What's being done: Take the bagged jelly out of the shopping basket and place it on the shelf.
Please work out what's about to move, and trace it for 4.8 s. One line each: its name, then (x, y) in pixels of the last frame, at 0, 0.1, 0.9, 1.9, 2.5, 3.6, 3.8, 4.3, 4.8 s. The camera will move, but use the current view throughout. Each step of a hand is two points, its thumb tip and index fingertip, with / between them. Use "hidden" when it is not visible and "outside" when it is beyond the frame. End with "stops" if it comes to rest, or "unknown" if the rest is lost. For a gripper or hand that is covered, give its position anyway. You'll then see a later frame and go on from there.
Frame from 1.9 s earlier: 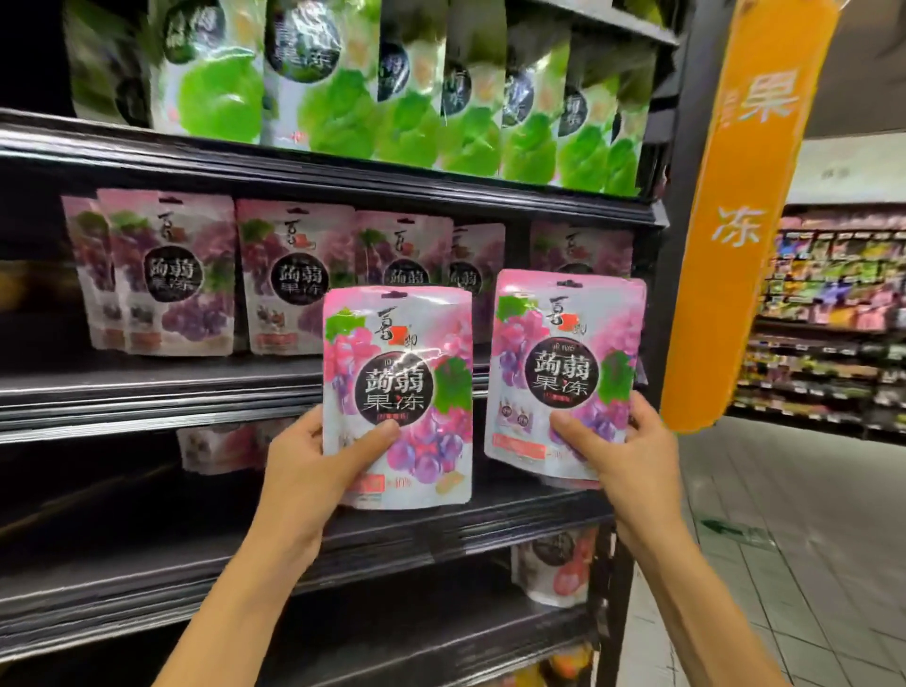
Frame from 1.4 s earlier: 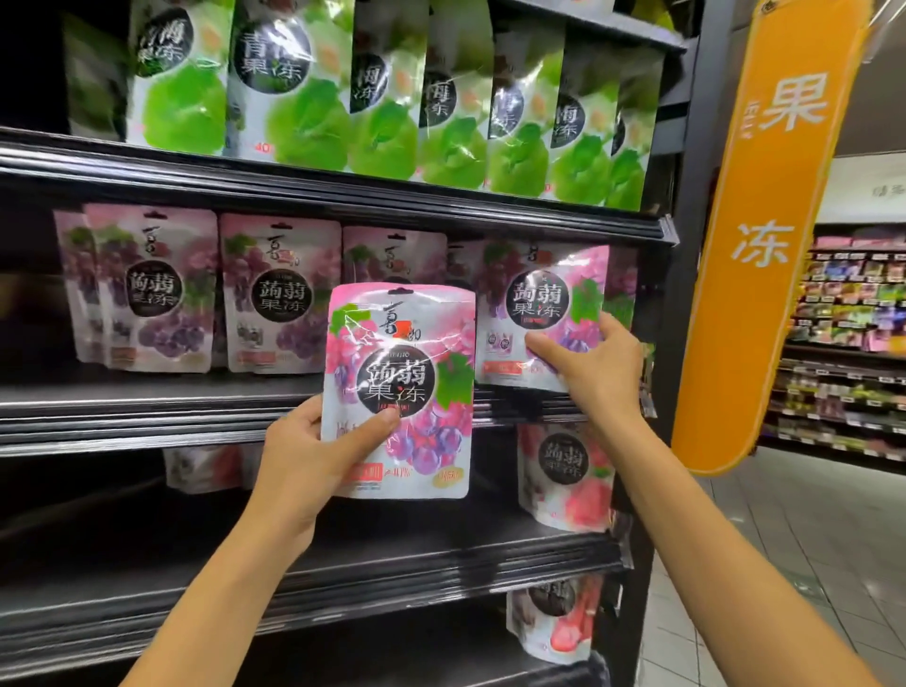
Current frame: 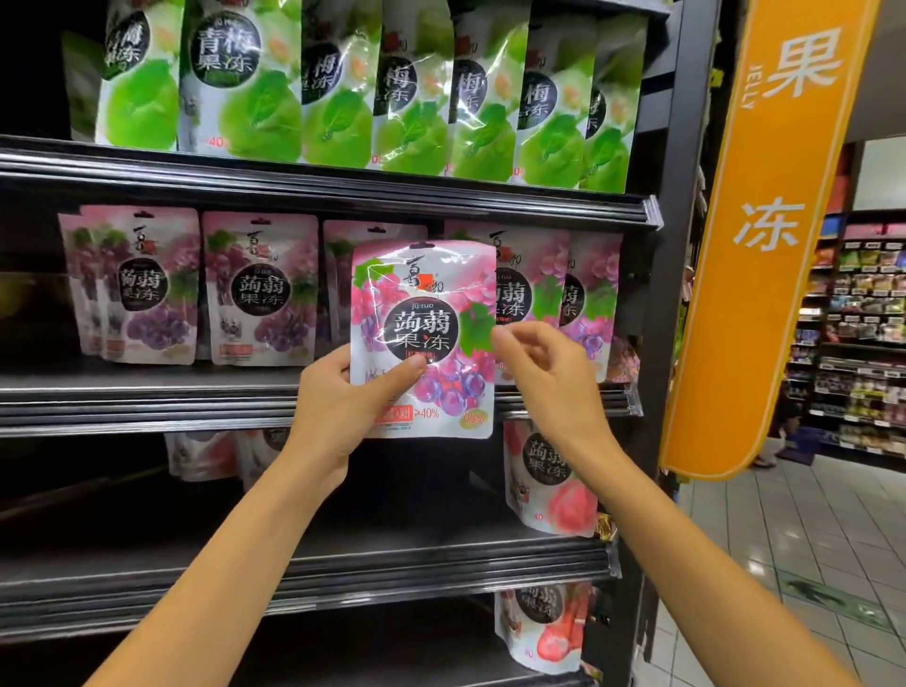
pink grape jelly pouch: (422, 340) (434, 336) (440, 299) (453, 288) stops
left hand: (424, 363)/(410, 351) (433, 355)/(419, 344) (416, 312)/(396, 309) (358, 354)/(350, 336) outside outside outside outside outside
right hand: (491, 333)/(491, 336) (465, 346)/(466, 344) (531, 333)/(545, 303) (543, 370)/(546, 351) outside outside outside outside outside

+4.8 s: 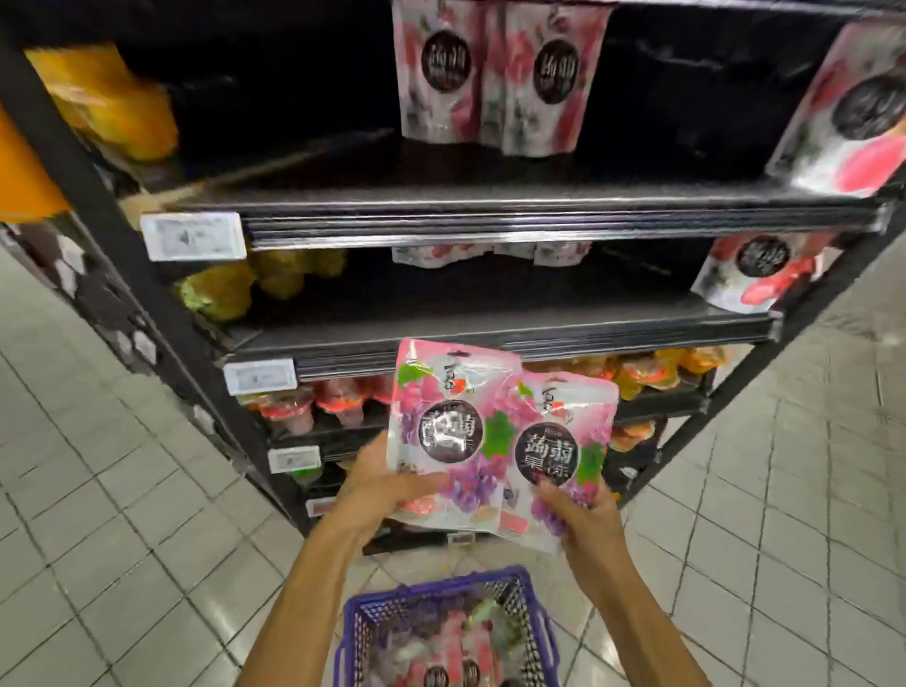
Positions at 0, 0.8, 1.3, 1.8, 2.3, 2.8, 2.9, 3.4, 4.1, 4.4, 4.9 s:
pink grape jelly pouch: (555, 456) outside outside outside outside outside outside outside stops
pink grape jelly pouch: (450, 435) (681, 54) outside outside outside outside outside outside outside outside outside
left hand: (455, 493)/(434, 438) (631, 178)/(596, 108) outside outside outside outside outside outside outside outside outside
right hand: (532, 492)/(539, 483) (859, 159)/(815, 169) outside outside outside outside outside outside outside outside outside

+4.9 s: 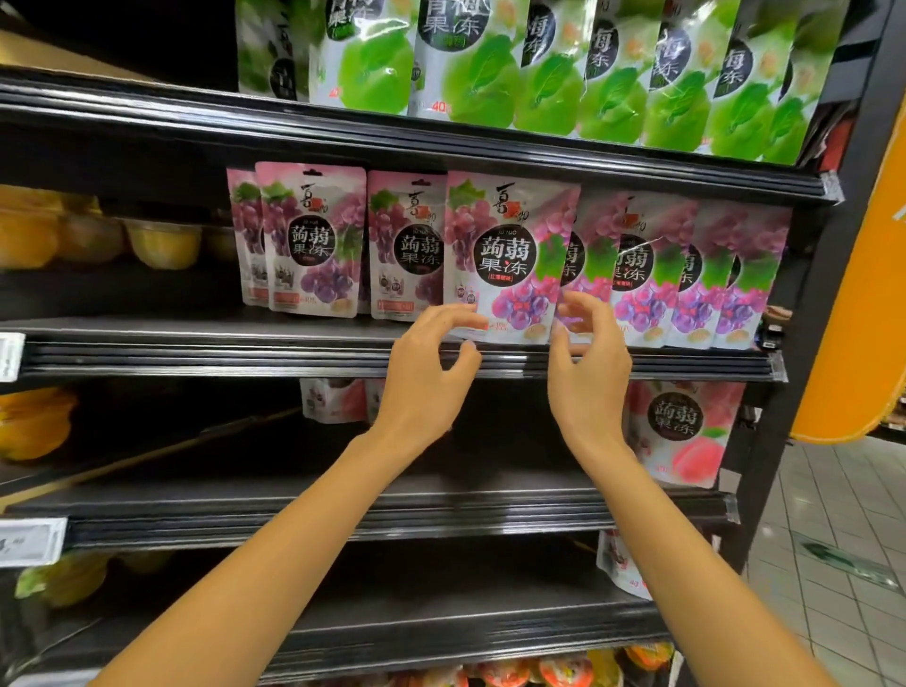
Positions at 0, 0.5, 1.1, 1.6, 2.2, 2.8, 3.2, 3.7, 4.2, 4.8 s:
pink peach jelly pouch: hidden outside outside outside outside outside outside outside (655, 562) (665, 439)
pink peach jelly pouch: hidden outside outside outside outside outside outside outside (543, 550) (574, 491)
left hand: (470, 343)/(490, 323) (267, 646)/(284, 639) outside outside outside outside outside outside/(339, 661) (555, 571)/(499, 496) (585, 499)/(525, 447)
right hand: (560, 327)/(563, 297) (378, 648)/(367, 621) outside outside outside outside outside outside (640, 604)/(673, 573) (658, 455)/(678, 440)

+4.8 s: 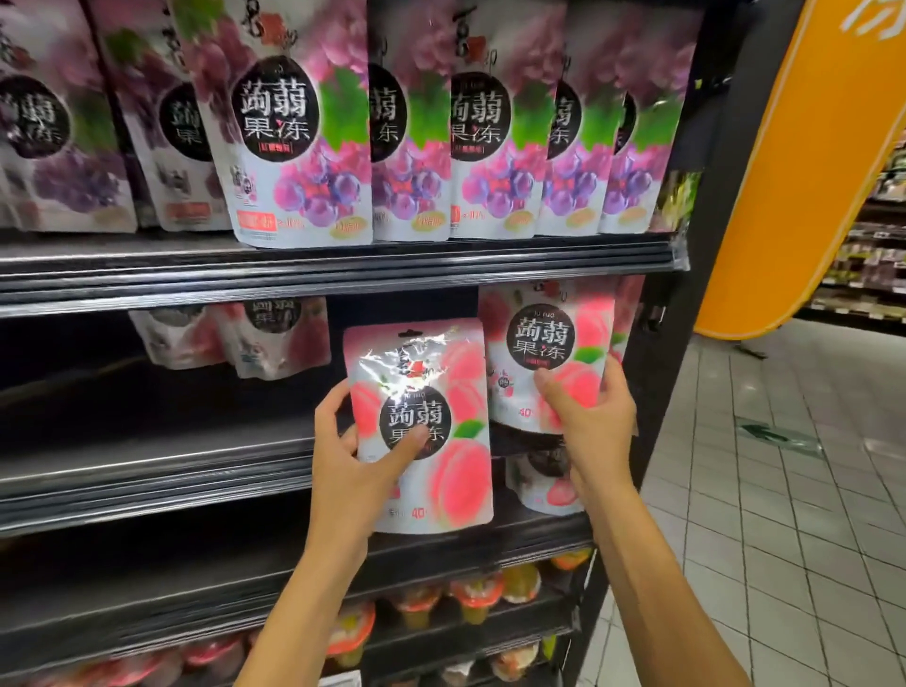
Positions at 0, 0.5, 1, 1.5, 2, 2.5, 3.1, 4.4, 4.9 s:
pink peach jelly pouch: (420, 426) (433, 425) (445, 415) (468, 387) (456, 351) (471, 349) stops
left hand: (429, 436)/(367, 378) (445, 437)/(379, 382) (458, 423)/(392, 372) (480, 398)/(415, 341) (454, 392)/(429, 345) (463, 405)/(448, 351) (342, 494)/(351, 473) outside unknown
right hand: (535, 371)/(563, 350) (531, 388)/(566, 360) (540, 385)/(572, 363) (495, 414)/(495, 403) (481, 363)/(499, 389) (502, 379)/(520, 365) (483, 450)/(486, 441) outside outside

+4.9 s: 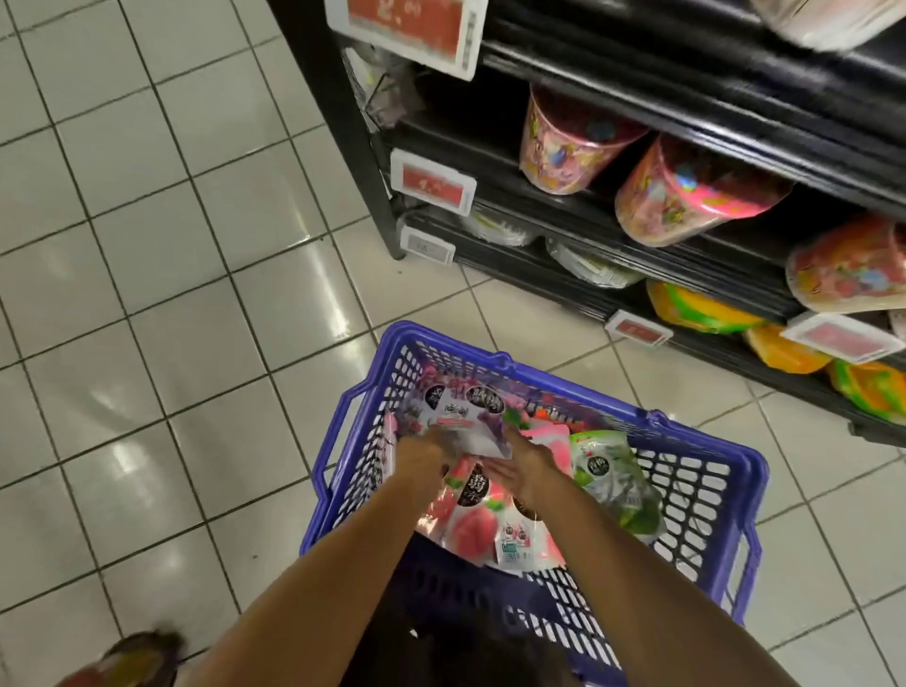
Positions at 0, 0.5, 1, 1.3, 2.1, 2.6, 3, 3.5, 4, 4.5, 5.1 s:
pink grape jelly pouch: (478, 418) (525, 450) (572, 531) (571, 511) hidden hidden hidden hidden hidden hidden hidden
pink grape jelly pouch: (447, 421) (459, 423) (502, 495) (507, 488) hidden hidden hidden hidden hidden hidden hidden
right hand: (498, 426)/(495, 445) (529, 465)/(530, 471) (560, 555)/(564, 560) (556, 520)/(560, 532) unknown

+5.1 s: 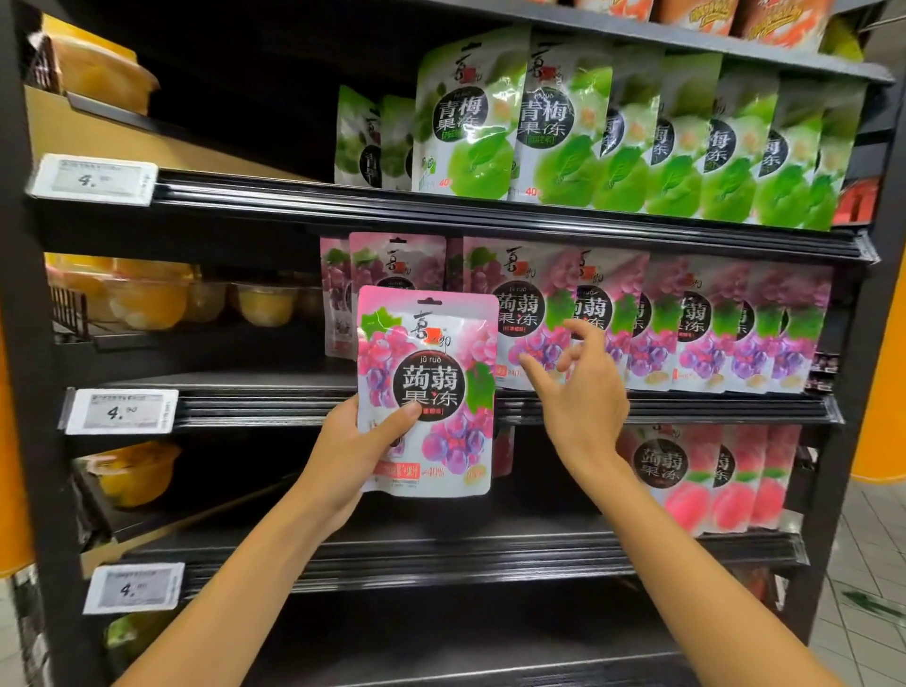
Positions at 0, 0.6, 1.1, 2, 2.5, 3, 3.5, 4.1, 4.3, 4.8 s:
pink grape jelly pouch: (426, 391) (456, 310) (461, 310) (461, 310) hidden hidden hidden hidden hidden hidden
left hand: (417, 408)/(415, 396) (442, 356)/(433, 327) (472, 391)/(465, 345) (451, 458)/(472, 435) outside outside outside outside outside outside
right hand: (518, 352)/(560, 329) (466, 325)/(498, 306) (501, 342)/(520, 311) (504, 428)/(493, 407) outside outside outside outside outside outside

